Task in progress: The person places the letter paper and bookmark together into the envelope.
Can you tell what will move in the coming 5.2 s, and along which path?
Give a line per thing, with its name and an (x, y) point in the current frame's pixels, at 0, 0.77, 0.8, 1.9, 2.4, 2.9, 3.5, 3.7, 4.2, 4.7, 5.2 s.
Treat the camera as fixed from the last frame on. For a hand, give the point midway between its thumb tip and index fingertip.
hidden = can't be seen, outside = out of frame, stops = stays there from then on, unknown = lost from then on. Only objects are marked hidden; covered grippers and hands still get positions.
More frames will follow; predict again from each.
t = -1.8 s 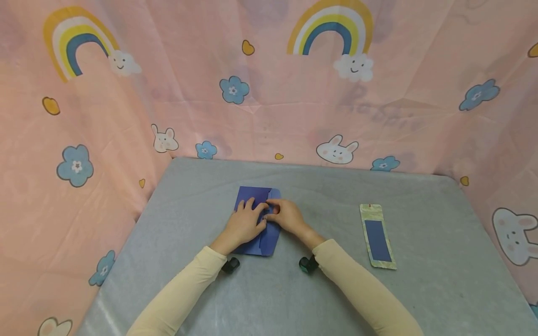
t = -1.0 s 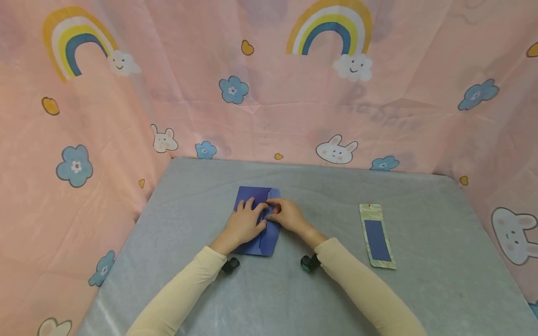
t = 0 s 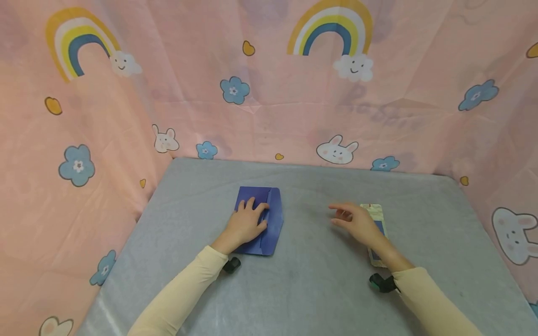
pale green bookmark stacked with folded blue letter paper: (378, 233) (378, 233) (378, 233) (377, 234) (371, 230) (354, 226) (336, 224) (333, 223) (323, 222) (314, 220) (306, 219)
right hand: (336, 212) (376, 219) (376, 220) (370, 220) (368, 215) (355, 212) (339, 210) (337, 210) (328, 209) (318, 209) (311, 208)

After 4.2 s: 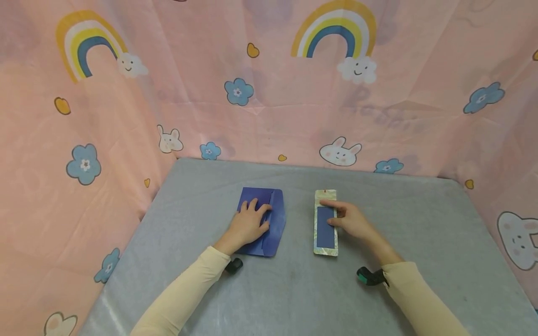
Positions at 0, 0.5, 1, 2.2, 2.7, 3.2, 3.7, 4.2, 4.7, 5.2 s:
pale green bookmark stacked with folded blue letter paper: (325, 223) (316, 221) (308, 220) (284, 219) (279, 220) (277, 219) stops
right hand: (331, 211) (321, 210) (313, 209) (291, 208) (287, 209) (284, 209) (282, 208) (281, 209) (286, 202) (294, 204)

